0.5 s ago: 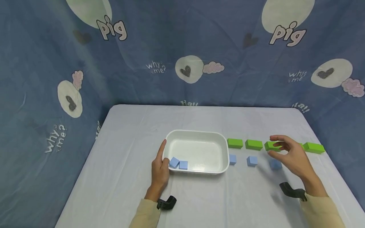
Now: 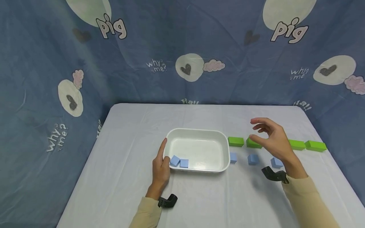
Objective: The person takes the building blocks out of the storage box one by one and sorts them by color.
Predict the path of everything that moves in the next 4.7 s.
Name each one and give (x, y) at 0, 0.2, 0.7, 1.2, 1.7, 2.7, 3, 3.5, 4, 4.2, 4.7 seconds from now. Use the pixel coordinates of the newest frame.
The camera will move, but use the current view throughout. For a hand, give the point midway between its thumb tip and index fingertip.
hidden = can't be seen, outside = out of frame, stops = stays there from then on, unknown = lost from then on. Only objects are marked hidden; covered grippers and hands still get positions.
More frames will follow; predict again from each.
light blue cube block: (184, 163) (184, 163) (184, 163) (184, 163) (184, 163) (184, 163) (184, 163) (188, 164) (190, 164) (189, 164) (192, 155)
right hand: (244, 129) (234, 125) (221, 121) (211, 123) (192, 132) (177, 153) (179, 161) (182, 165) (185, 167) (185, 166) (186, 158)

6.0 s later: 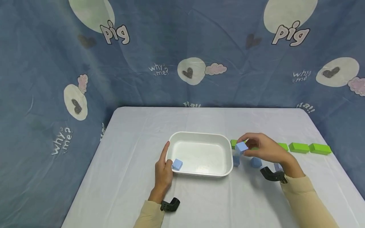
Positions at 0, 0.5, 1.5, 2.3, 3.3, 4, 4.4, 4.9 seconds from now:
light blue cube block: (241, 148) (273, 150) (306, 158) (304, 167) (302, 168) (298, 169) stops
right hand: (234, 149) (264, 150) (297, 158) (295, 167) (293, 168) (296, 163) (289, 154) (272, 146)

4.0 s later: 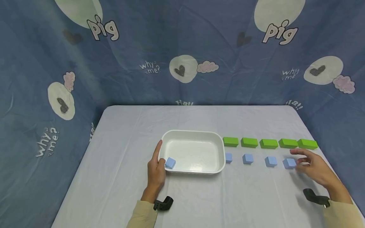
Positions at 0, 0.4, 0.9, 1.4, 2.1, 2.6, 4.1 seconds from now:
right hand: (285, 159) (279, 150) (262, 143) (239, 137) (222, 130) (210, 128) (185, 133)

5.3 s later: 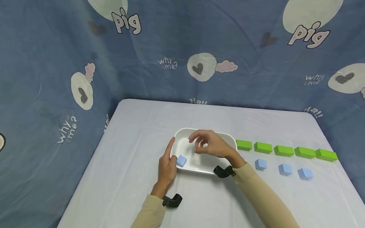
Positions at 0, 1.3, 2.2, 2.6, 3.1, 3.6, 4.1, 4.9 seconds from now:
light blue cube block: (181, 161) (181, 161) (187, 164) (187, 161) (191, 154) (207, 146) (227, 142) (255, 140)
right hand: (187, 146) (182, 157) (183, 164) (183, 162) (185, 156) (201, 148) (220, 143) (247, 142)

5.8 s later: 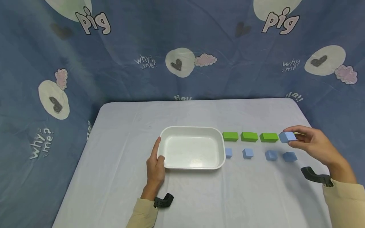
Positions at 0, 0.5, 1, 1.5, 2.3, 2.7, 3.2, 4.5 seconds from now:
light blue cube block: (287, 137) (301, 140) (312, 145) (312, 150) (307, 154) stops
right hand: (279, 138) (292, 140) (301, 144) (301, 151) (301, 154) (301, 133) (281, 124) (233, 122)

